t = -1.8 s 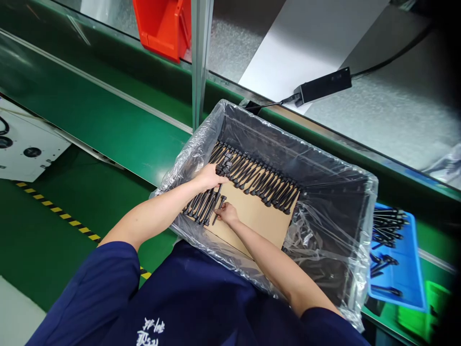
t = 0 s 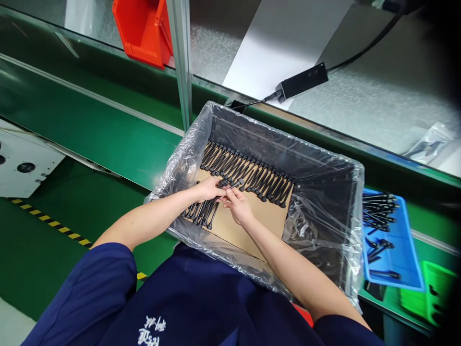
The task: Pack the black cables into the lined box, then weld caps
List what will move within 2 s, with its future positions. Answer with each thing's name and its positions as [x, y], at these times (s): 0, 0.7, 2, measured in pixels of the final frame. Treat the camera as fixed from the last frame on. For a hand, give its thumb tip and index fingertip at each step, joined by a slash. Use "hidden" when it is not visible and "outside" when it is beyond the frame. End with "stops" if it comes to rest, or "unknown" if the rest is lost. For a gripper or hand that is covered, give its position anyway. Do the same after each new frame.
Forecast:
black cable: [229, 191] [216, 213] hidden
left hand: [230, 193]/[227, 191] [222, 192]/[220, 189] [219, 173]/[217, 177]
right hand: [228, 189]/[223, 189] [213, 210]/[221, 210] [217, 229]/[214, 229]

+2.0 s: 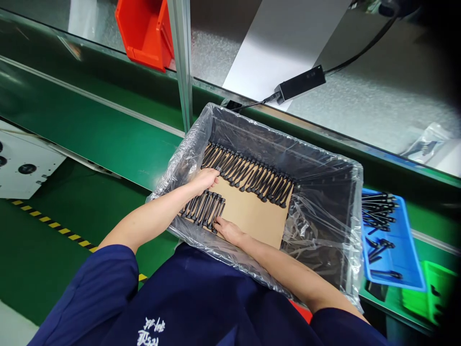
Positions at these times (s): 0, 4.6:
left hand: [220, 173]/[218, 177] [408, 317]/[351, 232]

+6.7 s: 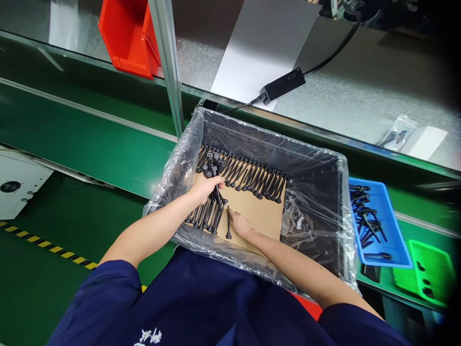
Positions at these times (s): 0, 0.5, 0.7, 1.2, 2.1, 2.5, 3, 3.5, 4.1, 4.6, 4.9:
bunch of black cables: [214, 179] [216, 180] [217, 180] [227, 185] [217, 179] [219, 181] [220, 183] [219, 183] [223, 185] [222, 186] [217, 184]
black cable: hidden hidden hidden [238, 187] [229, 214] [227, 214] [229, 217] hidden hidden hidden hidden
black cable: hidden hidden hidden hidden hidden hidden [246, 192] [229, 220] [228, 220] hidden hidden
black cable: hidden hidden hidden hidden hidden hidden hidden hidden hidden [240, 199] [238, 216]
left hand: [226, 179]/[222, 177] [227, 185]/[224, 180] [228, 186]/[225, 182] [237, 199]/[236, 194] [226, 186]/[223, 184] [230, 188]/[226, 186] [231, 192]/[226, 191] [231, 190]/[223, 187] [235, 193]/[227, 192] [232, 196]/[228, 194] [228, 190]/[224, 187]
right hand: [233, 219]/[228, 213] [220, 226]/[221, 227] [223, 217]/[226, 220] [234, 189]/[235, 194] [222, 211]/[231, 213] [223, 210]/[230, 213] [246, 187]/[244, 191] [233, 228]/[228, 229] [233, 210]/[230, 212] [240, 193]/[239, 197] [235, 210]/[240, 213]

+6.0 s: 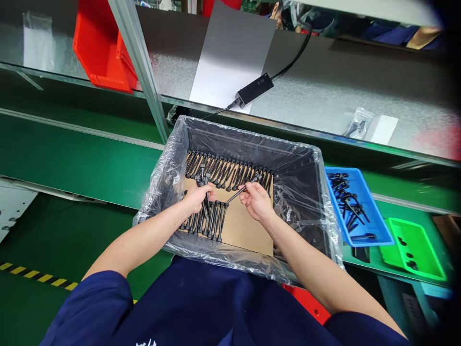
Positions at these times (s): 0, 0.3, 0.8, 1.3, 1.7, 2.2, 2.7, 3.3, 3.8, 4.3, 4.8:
bunch of black cables: [204, 186] [204, 186] [205, 187] [211, 191] [214, 194] [215, 194] [211, 192] [211, 187] [217, 197] [214, 193] [218, 194]
black cable: [241, 191] [231, 225] [225, 224] hidden hidden hidden hidden hidden hidden hidden hidden
black cable: hidden hidden hidden [229, 195] [233, 221] [228, 221] hidden hidden hidden hidden hidden
black cable: hidden hidden hidden hidden hidden hidden [238, 206] [229, 225] [232, 230] hidden hidden
black cable: hidden hidden hidden hidden hidden hidden hidden hidden [225, 201] [237, 221] [233, 224]
left hand: [215, 188]/[213, 186] [215, 189]/[212, 186] [220, 190]/[214, 189] [223, 196]/[219, 196] [224, 205]/[219, 200] [224, 205]/[218, 199] [219, 200]/[216, 193] [219, 193]/[214, 191] [229, 203]/[223, 202] [223, 199]/[219, 197] [224, 198]/[223, 197]
right hand: [243, 186]/[244, 190] [232, 226]/[231, 228] [226, 224]/[228, 227] [228, 191]/[226, 195] [227, 214]/[235, 214] [228, 203]/[232, 208] [232, 204]/[235, 207] [231, 234]/[230, 237] [226, 197]/[227, 201] [230, 219]/[238, 221] [232, 206]/[231, 207]

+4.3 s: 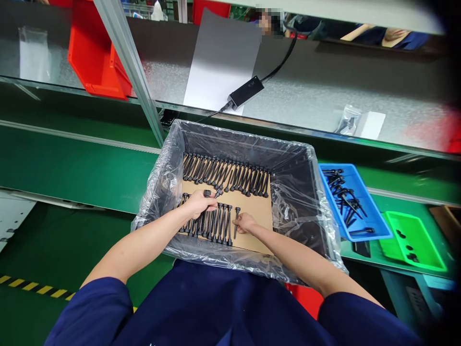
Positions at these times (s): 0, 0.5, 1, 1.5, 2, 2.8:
bunch of black cables: [212, 194] [215, 195] [200, 185] [212, 194] [215, 198] [238, 223]
black cable: hidden hidden [251, 202] [235, 227] hidden hidden
left hand: [220, 200]/[216, 198] [221, 199]/[220, 198] [213, 183]/[212, 187] [222, 199]/[218, 199] [222, 194]/[221, 200] [227, 207]/[226, 208]
right hand: [229, 220]/[237, 221] [230, 207]/[229, 208] [245, 205]/[244, 205] [241, 236]/[237, 240] [222, 210]/[218, 210] [232, 220]/[238, 220]

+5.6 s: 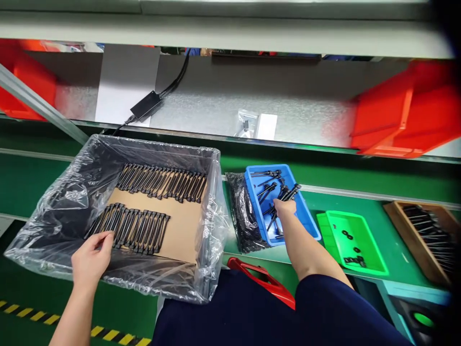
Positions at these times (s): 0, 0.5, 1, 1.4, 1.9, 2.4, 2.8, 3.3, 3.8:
bunch of black cables: hidden hidden [274, 135] [111, 180] [111, 202] [96, 209] [89, 201] [93, 202] [94, 201]
black cable: hidden hidden hidden hidden hidden [131, 197] [156, 208] [165, 239] [167, 241]
left hand: [112, 235]/[112, 233] [112, 236]/[115, 234] [132, 224]/[137, 218] [145, 225]/[156, 227] [117, 203]/[128, 197] [123, 200]/[126, 198] [107, 191]/[107, 192] [106, 190]/[106, 191] [109, 194]/[109, 193]

